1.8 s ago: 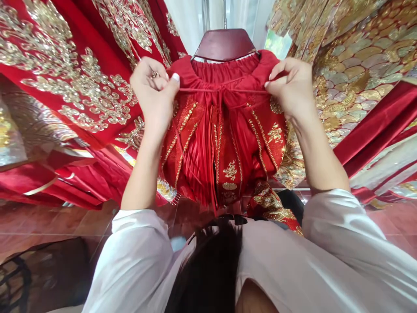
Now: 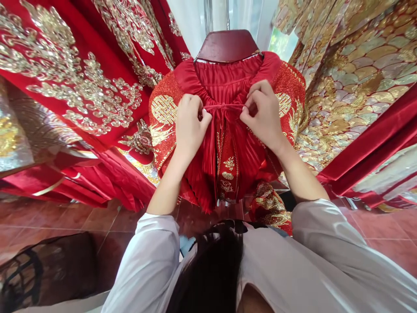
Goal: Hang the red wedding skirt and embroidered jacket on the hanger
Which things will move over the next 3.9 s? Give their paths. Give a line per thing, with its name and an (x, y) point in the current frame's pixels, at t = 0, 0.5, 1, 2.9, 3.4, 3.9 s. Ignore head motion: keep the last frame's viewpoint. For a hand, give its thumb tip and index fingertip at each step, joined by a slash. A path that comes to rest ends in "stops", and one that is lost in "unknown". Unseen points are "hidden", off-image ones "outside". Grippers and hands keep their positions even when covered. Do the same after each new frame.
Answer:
red pleated wedding skirt: (225, 139) (225, 136) (225, 136) (229, 123) (231, 124) (233, 125)
left hand: (212, 106)/(204, 112) (213, 97)/(205, 107) (207, 100)/(196, 109) (180, 41)/(164, 64) unknown
right hand: (237, 106)/(241, 108) (239, 95)/(244, 105) (240, 100)/(248, 101) (272, 44)/(290, 62) unknown

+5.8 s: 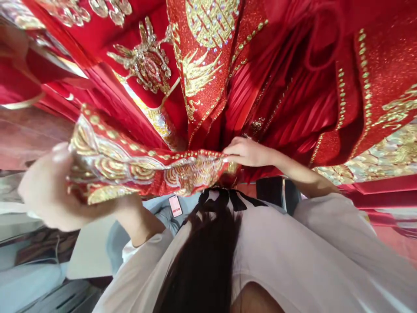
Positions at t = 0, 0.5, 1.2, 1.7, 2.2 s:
red and gold embroidered jacket: (169, 172) (223, 162) (180, 58) hidden hidden
right hand: (224, 157)/(233, 159) (212, 146)/(229, 146) outside unknown

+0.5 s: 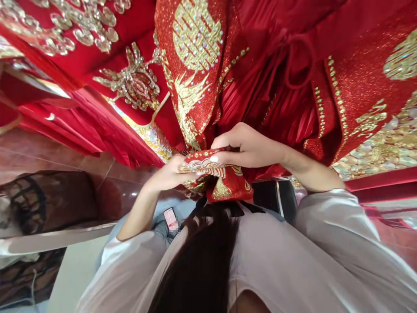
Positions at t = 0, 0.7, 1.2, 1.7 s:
red and gold embroidered jacket: (218, 178) (170, 85) hidden hidden
left hand: (203, 174)/(205, 168) outside/(83, 18) unknown
right hand: (206, 163)/(223, 161) outside outside/(276, 3) outside/(269, 45)

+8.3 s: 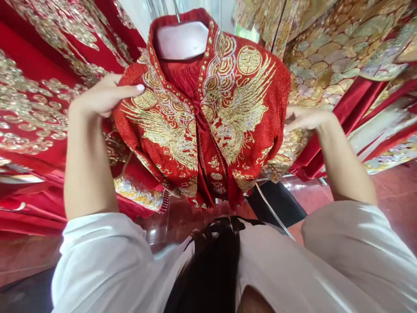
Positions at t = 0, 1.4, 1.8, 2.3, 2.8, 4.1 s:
red and gold embroidered jacket: (202, 122) (200, 122) (204, 123) (204, 125) (205, 133) (204, 133)
left hand: (147, 88)/(143, 91) (208, 160)/(209, 156) (193, 192)/(194, 195) (195, 191)/(193, 195) (211, 184)/(209, 182) (209, 178)/(202, 176)

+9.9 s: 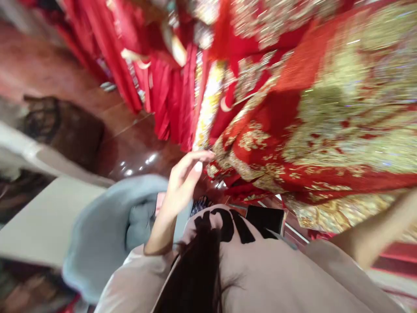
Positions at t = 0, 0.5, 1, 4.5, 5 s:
red pleated wedding skirt: hidden hidden hidden (318, 146) (326, 150)
red and gold embroidered jacket: hidden (395, 124) (394, 121) (303, 239) (303, 239)

